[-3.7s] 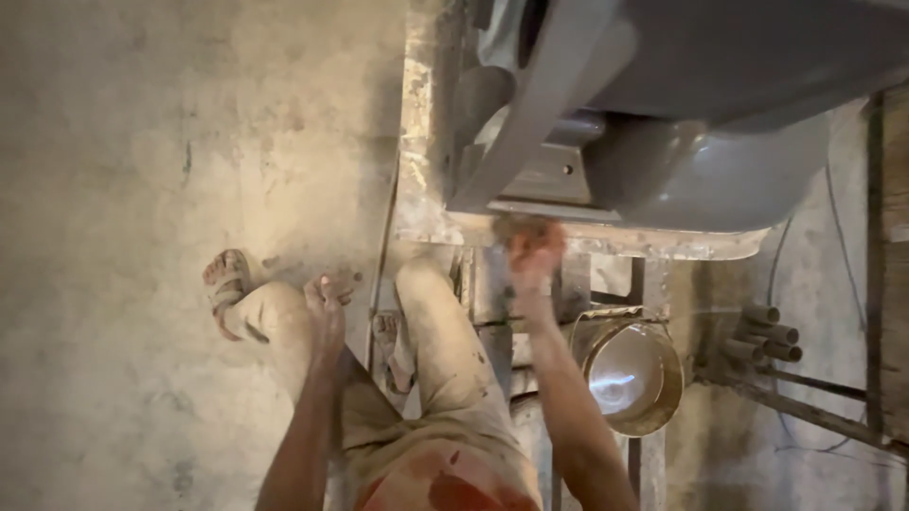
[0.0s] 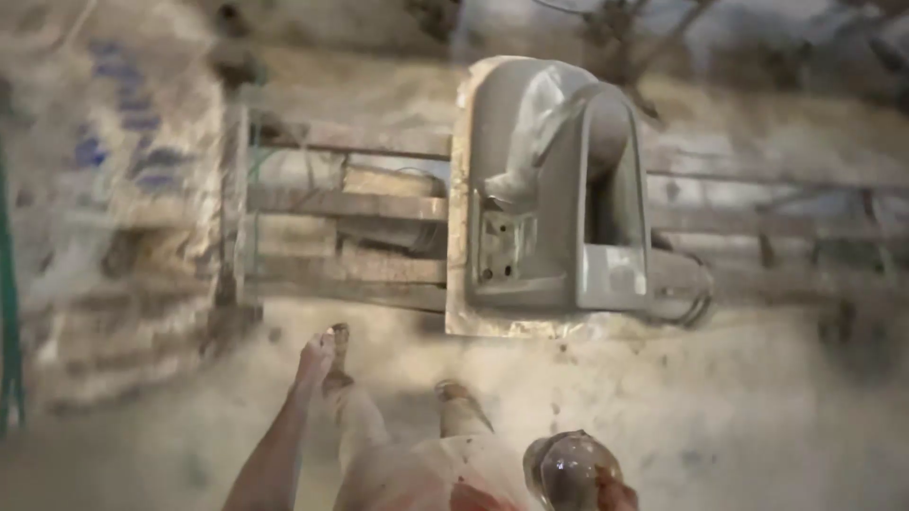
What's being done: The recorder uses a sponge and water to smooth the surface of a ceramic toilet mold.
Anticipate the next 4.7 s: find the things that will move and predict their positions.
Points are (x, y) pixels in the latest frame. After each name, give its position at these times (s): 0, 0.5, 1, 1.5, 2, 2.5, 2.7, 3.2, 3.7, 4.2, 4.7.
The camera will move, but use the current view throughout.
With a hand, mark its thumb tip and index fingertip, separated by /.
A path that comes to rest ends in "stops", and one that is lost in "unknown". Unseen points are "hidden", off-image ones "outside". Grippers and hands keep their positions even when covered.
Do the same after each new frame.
small plastic bucket with handle: hidden (428, 372) (393, 180) (403, 149) (413, 155) (415, 168) (415, 168) (410, 168) (410, 168) (409, 174) (405, 179)
left hand: (328, 325)/(331, 334) (307, 192)/(306, 203) (353, 111)/(346, 109) (349, 105)/(347, 108) (342, 107)/(337, 113) (395, 115)/(396, 121) (406, 140)/(411, 141) (406, 142)/(413, 137) (409, 138)/(414, 136) (408, 137)/(415, 133) (373, 97)/(357, 101)

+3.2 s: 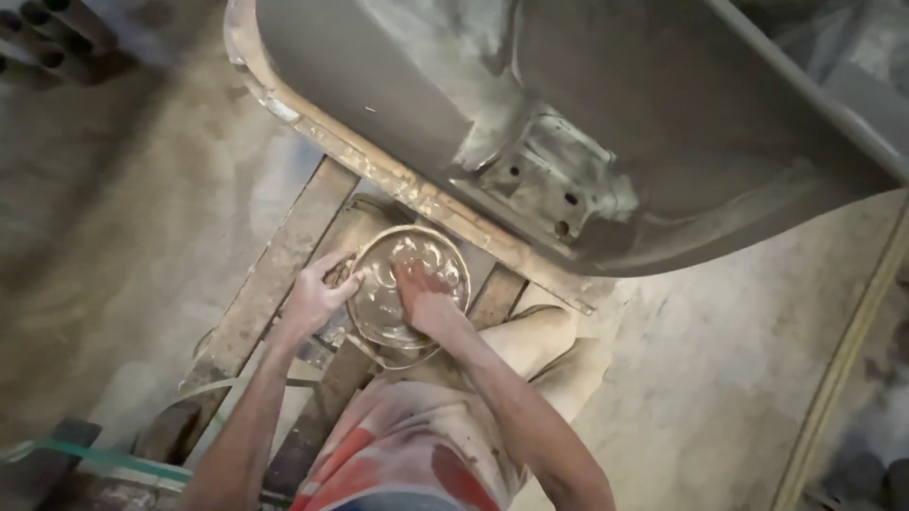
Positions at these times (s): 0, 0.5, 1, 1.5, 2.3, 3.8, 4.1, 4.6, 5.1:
brown sponge: hidden hidden hidden (402, 292) (433, 154) hidden (422, 142) outside (382, 144)
left hand: (361, 274)/(352, 253) (359, 268)/(351, 251) (353, 266)/(341, 242) (227, 251)/(220, 274) (243, 262)/(228, 267) (234, 262)/(234, 269) (227, 266)/(227, 274) (226, 265)/(229, 274) (220, 264)/(224, 274)
right hand: (407, 302)/(398, 261) (398, 304)/(405, 299) (380, 290)/(394, 275) (401, 304)/(410, 290) (450, 183)/(454, 146) unknown

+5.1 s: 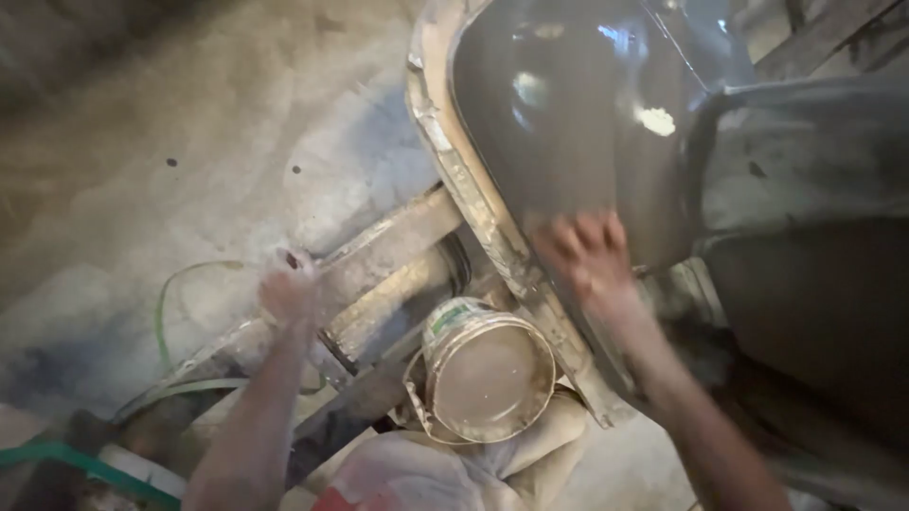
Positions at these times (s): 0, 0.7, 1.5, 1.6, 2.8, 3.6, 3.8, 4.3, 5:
brown sponge: (557, 233) (493, 103) (473, 378) (466, 374) (857, 222) (699, 268) (770, 334) (716, 392) (690, 224)
right hand: (566, 255)/(540, 227) (498, 155)/(471, 115) (474, 400)/(480, 367) (462, 395)/(475, 358) (809, 245)/(876, 242) (704, 278)/(722, 269) (771, 368)/(779, 334) (771, 431)/(747, 357) (685, 248)/(708, 210)

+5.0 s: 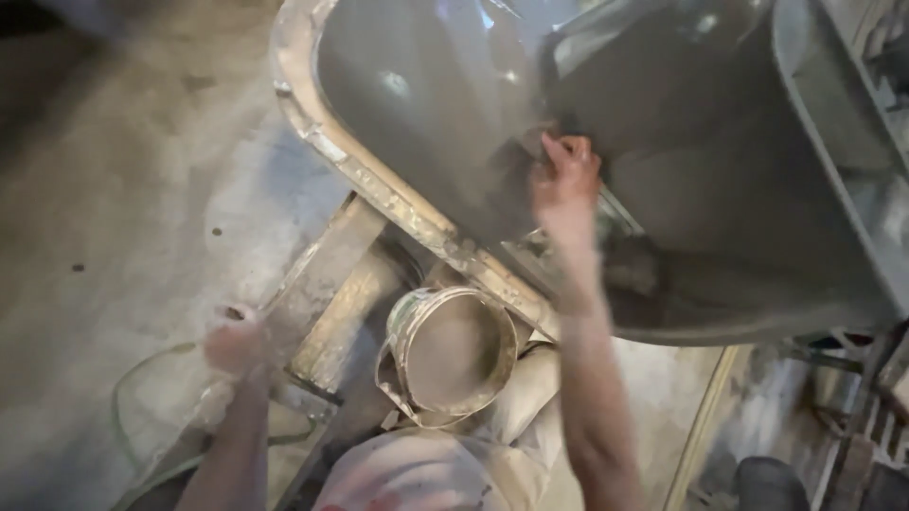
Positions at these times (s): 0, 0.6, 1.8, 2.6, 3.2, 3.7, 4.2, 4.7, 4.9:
brown sponge: (548, 145) (516, 84) (539, 295) (429, 353) (611, 249) (550, 237) (597, 278) (584, 266) (571, 256)
left hand: (236, 307)/(233, 319) (231, 308)/(231, 319) (227, 316)/(227, 327) (222, 307)/(222, 319) (222, 305)/(223, 320) (235, 308)/(237, 318) (228, 321)/(229, 337) (232, 309)/(233, 319) (230, 310)/(231, 322)
right hand: (553, 167)/(556, 127) (518, 122)/(532, 60) (546, 324)/(546, 286) (423, 365)/(423, 345) (595, 264)/(608, 254) (545, 251)/(537, 239) (573, 290)/(571, 285) (568, 284)/(574, 283) (547, 269)/(546, 267)

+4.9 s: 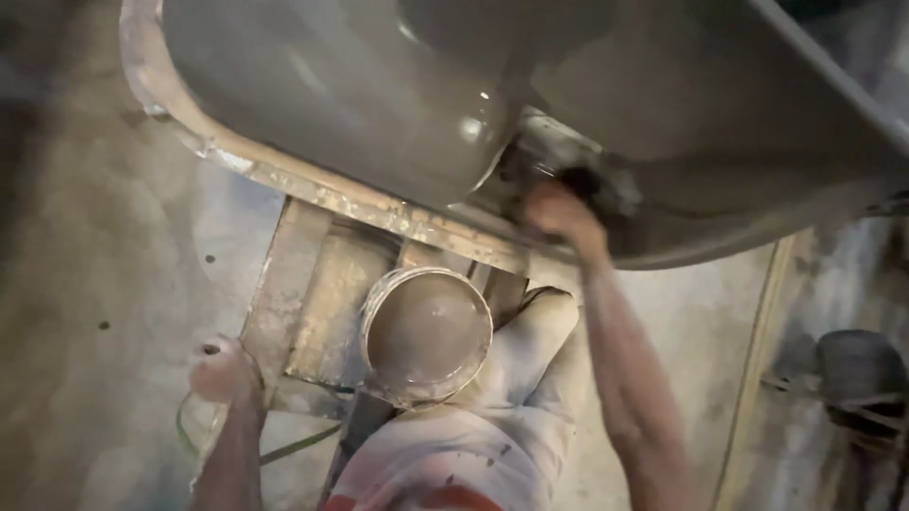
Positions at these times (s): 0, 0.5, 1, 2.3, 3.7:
brown sponge: (545, 189) (568, 207) (593, 235) (419, 319) (517, 151)
right hand: (521, 210)/(522, 208) (547, 231)/(551, 228) (574, 257)/(574, 249) (420, 356)/(405, 337) (524, 159)/(535, 139)

